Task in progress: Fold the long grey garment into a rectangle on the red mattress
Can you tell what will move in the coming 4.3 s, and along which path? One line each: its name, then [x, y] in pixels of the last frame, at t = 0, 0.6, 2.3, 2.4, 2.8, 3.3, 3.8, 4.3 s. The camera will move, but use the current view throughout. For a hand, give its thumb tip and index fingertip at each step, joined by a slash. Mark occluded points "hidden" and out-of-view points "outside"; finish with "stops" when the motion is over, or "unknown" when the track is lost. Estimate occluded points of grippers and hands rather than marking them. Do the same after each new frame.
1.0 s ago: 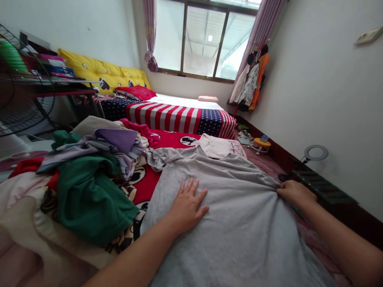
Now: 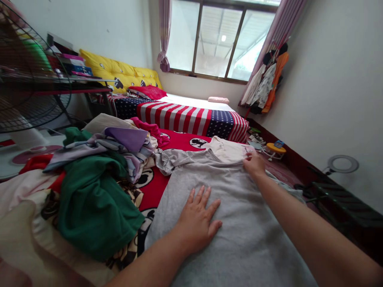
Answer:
long grey short-sleeved garment: [235, 217] [229, 211] [229, 221] [229, 219] [235, 216] [234, 218] stops

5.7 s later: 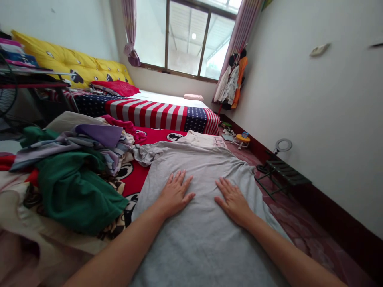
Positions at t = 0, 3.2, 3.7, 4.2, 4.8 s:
long grey short-sleeved garment: [205, 206] hidden [205, 199] [219, 209] [219, 228]

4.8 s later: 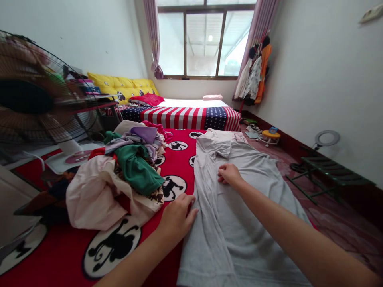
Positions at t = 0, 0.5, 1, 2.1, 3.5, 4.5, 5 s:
long grey short-sleeved garment: [236, 206] [235, 200] [235, 201] [241, 199] [234, 177] [234, 179] [234, 181]
left hand: [196, 209]/[197, 203] [192, 197]/[191, 202] [189, 201]/[188, 203] [186, 250]/[197, 252] [219, 168]/[215, 159] stops
right hand: [218, 171]/[217, 171] [221, 158]/[220, 160] [226, 162]/[228, 161] [246, 236]/[227, 230] unknown

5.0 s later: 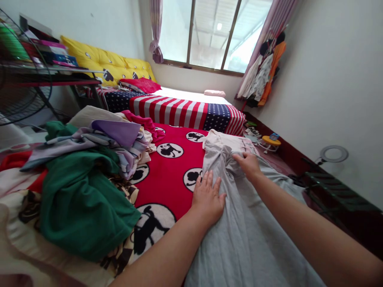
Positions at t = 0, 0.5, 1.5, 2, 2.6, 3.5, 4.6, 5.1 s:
long grey short-sleeved garment: [245, 215] [248, 216] [244, 214] [241, 207] [246, 233] outside [280, 282] [274, 248]
right hand: [233, 155]/[237, 161] [251, 162]/[251, 154] [209, 150]/[212, 141] [209, 147]/[210, 141] [222, 200]/[216, 183] outside [339, 286]/[328, 278] unknown

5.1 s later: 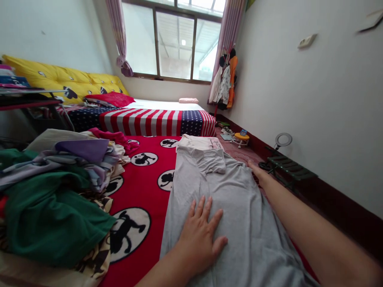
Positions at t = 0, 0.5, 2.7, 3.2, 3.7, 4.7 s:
long grey short-sleeved garment: [227, 215] [221, 212] [202, 207] [201, 206] [201, 204] [209, 200]
left hand: [229, 240]/[224, 210] [229, 239]/[223, 210] [192, 143]/[192, 142] [202, 164]/[197, 156] [182, 157]/[184, 155] [214, 184]/[209, 182]

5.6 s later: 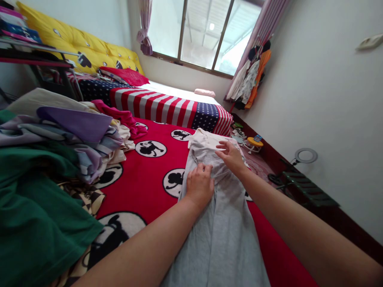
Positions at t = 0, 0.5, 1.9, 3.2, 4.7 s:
long grey short-sleeved garment: [217, 211] [214, 215] [220, 216] [219, 216] [211, 264]
left hand: [213, 179]/[213, 170] [201, 167]/[204, 167] [223, 191]/[220, 190] [223, 190]/[221, 189] [214, 191]/[212, 168]
right hand: [216, 152]/[217, 146] [224, 188]/[219, 184] [202, 158]/[201, 157] [198, 155]/[202, 156] outside/[258, 271]

